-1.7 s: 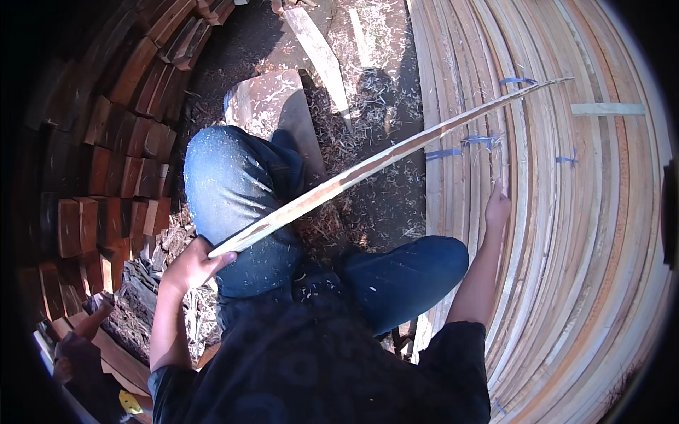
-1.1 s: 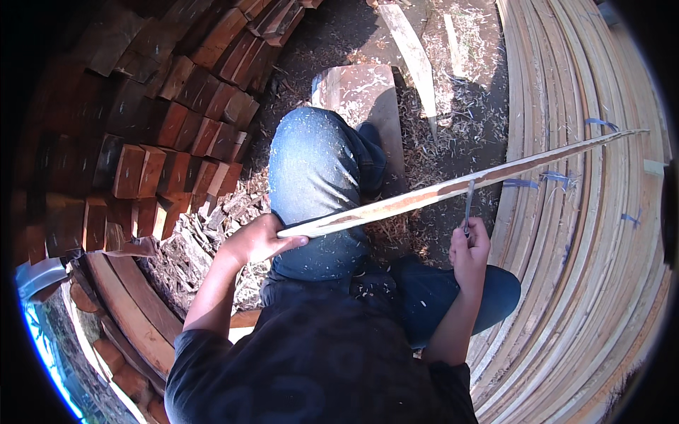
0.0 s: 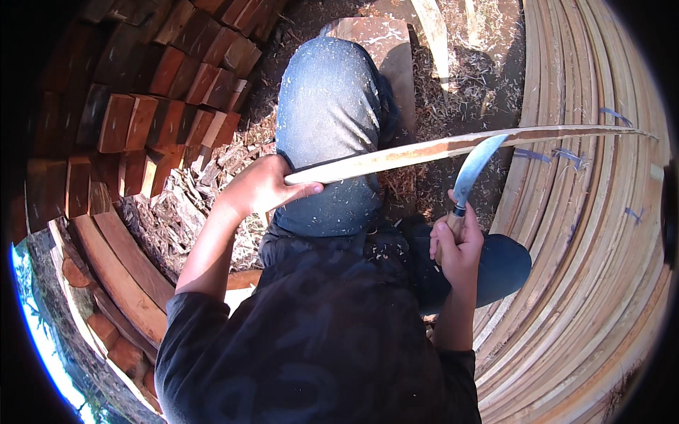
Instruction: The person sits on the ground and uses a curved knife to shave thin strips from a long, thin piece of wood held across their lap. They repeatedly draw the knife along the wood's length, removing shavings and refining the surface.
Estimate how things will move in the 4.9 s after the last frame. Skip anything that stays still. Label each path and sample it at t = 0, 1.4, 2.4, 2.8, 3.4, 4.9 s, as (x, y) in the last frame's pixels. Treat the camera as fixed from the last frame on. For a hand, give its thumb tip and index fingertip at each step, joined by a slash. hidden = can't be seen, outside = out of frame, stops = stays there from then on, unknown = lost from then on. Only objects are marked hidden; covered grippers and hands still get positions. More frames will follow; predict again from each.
curved knife with wooden handle: (463, 191) (489, 169) (427, 187) (530, 178) (457, 178) (498, 174)
left hand: (318, 190)/(287, 191) (313, 192)/(294, 184) (310, 190)/(287, 183) (305, 192)/(284, 180) stops
right hand: (437, 226)/(443, 198) (465, 196)/(458, 177) (455, 208)/(451, 189) (496, 201)/(490, 177) (475, 200)/(466, 181) (490, 195)/(476, 179)

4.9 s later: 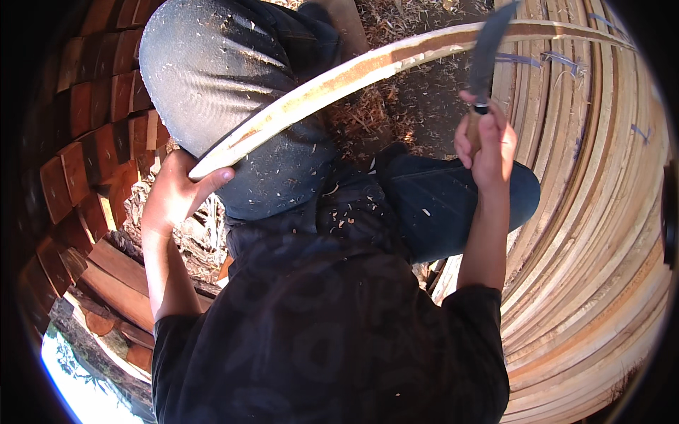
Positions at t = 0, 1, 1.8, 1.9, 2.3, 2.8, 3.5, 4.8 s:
curved knife with wooden handle: (481, 87) (500, 82) (458, 82) (466, 74) (456, 84) (454, 82) (465, 81) (485, 76)
right hand: (475, 117)/(451, 97) (490, 108)/(461, 89) (477, 107)/(448, 89) (490, 97)/(463, 81) (479, 107)/(456, 90) (473, 107)/(446, 96) (463, 118)/(442, 111) (501, 107)/(470, 91)

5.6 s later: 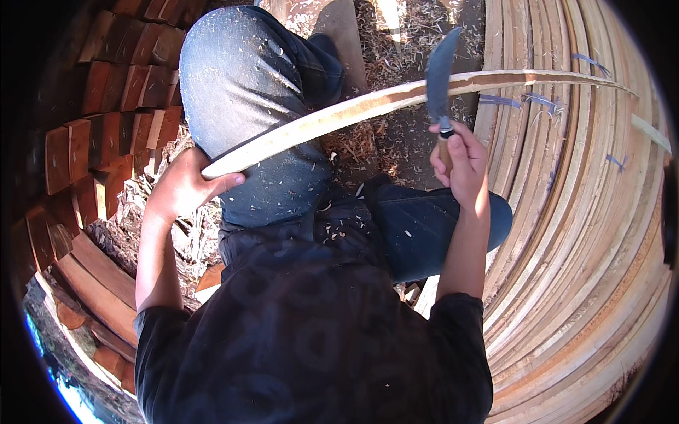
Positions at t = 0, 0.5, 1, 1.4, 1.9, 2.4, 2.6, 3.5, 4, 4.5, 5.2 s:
long tapered wooden stick: (388, 100) (390, 101) (388, 100) (388, 101) (387, 103) (387, 102) (386, 101) (381, 104) (381, 104) (385, 92) (391, 86)
curved knife with wooden handle: (439, 108) (439, 126) (414, 129) (413, 130) (402, 133) (395, 134) (441, 128) (495, 126) (457, 125) (488, 138) (440, 118)
left hand: (244, 181)/(225, 172) (245, 183)/(222, 170) (244, 180)/(224, 165) (245, 181)/(228, 166) (244, 181)/(220, 177) (244, 181)/(225, 171) (245, 181)/(226, 171) (243, 182)/(226, 171) (244, 181)/(223, 173) (239, 180)/(222, 152) (224, 182)/(209, 164)
right hand: (452, 142)/(433, 130) (459, 147)/(440, 136) (437, 149)/(418, 136) (429, 155)/(410, 142) (424, 158)/(411, 135) (416, 161)/(396, 143) (418, 165)/(401, 144) (493, 155)/(473, 132) (441, 157)/(423, 142) (468, 160)/(461, 147) (451, 154)/(435, 139)

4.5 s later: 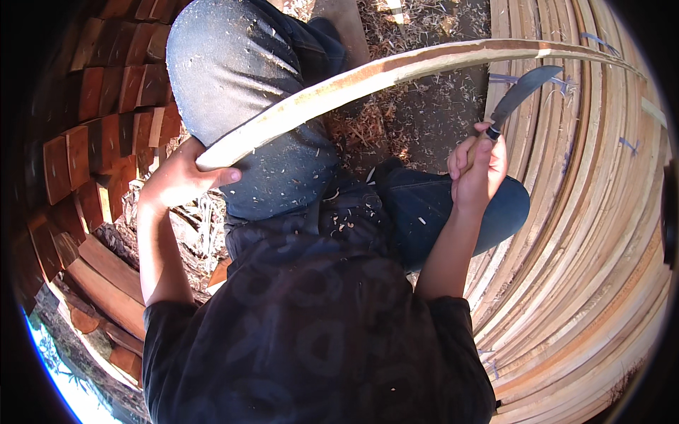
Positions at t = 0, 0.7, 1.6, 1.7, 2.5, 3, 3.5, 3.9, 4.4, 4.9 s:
curved knife with wooden handle: (502, 114) (449, 94) (434, 93) (446, 85) (475, 83) (500, 86) (535, 84) (442, 107) (495, 94) (470, 103)
left hand: (238, 173)/(221, 145) (222, 177)/(208, 160) (224, 178)/(215, 153) (223, 177)/(214, 154) (222, 182)/(214, 160) (226, 183)/(220, 162) (227, 181)/(216, 160) (229, 182)/(216, 156) (228, 178)/(213, 153) (232, 175)/(216, 153)
right hand: (482, 139)/(474, 126) (464, 133)/(445, 118) (468, 124)/(451, 115) (483, 113)/(462, 103) (477, 121)/(464, 109) (491, 122)/(471, 113) (484, 120)/(470, 106) (464, 133)/(458, 113) (486, 117)/(473, 103) (481, 130)/(458, 119)

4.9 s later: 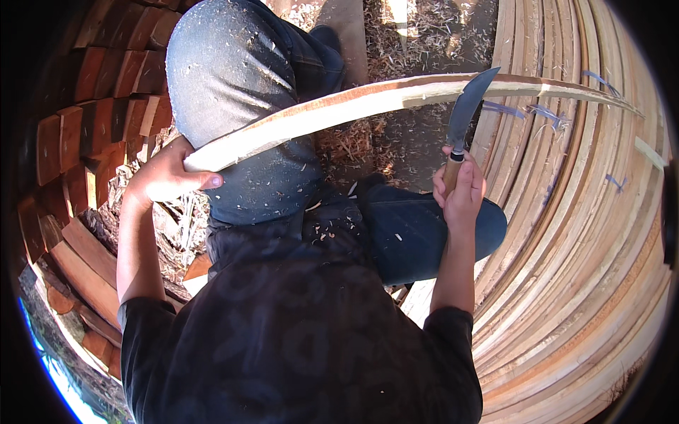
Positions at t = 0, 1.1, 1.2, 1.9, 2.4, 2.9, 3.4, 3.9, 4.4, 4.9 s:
curved knife with wooden handle: (457, 134) (469, 118) (499, 117) (446, 119) (443, 120) (430, 120) (430, 122) (444, 123) (431, 133) (418, 130)
right hand: (464, 161)/(444, 147) (477, 149)/(459, 130) (485, 148)/(465, 129) (471, 149)/(448, 132) (455, 151)/(440, 135) (447, 155)/(442, 133) (446, 155)/(441, 136) (449, 161)/(449, 138) (424, 167)/(427, 151) (437, 164)/(442, 138)

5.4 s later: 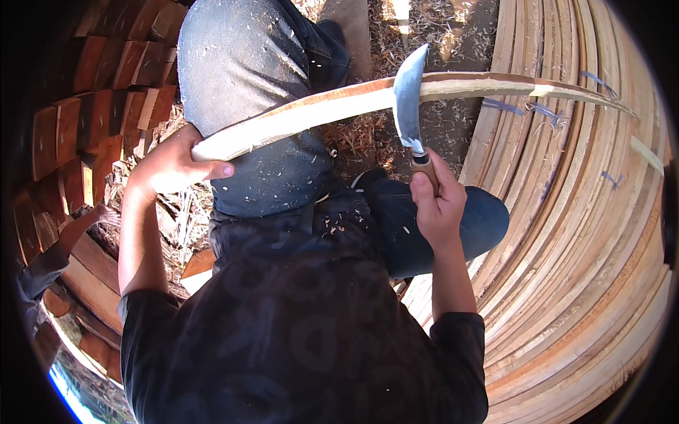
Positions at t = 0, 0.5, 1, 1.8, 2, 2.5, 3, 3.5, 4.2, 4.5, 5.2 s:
curved knife with wooden handle: (410, 131) (403, 131) (400, 129) (465, 116) (459, 119) (363, 150) (398, 134) (319, 182) (396, 135) (380, 138) (455, 125)
left hand: (231, 173)/(211, 143) (229, 171)/(206, 142) (230, 172)/(206, 145) (227, 186)/(215, 147) (227, 184)/(211, 154) (229, 183)/(211, 164) (230, 181)/(210, 159) (230, 180)/(213, 162) (233, 178)/(211, 155) (231, 184)/(213, 159) (230, 189)/(218, 135)
right hand: (436, 165)/(438, 140) (419, 170)/(419, 146) (409, 170)/(405, 145) (420, 161)/(417, 135) (431, 159)/(426, 136) (406, 175)/(406, 149) (403, 167)/(402, 141) (360, 195)/(358, 166) (403, 170)/(402, 145) (390, 175)/(393, 149) (399, 170)/(402, 145)

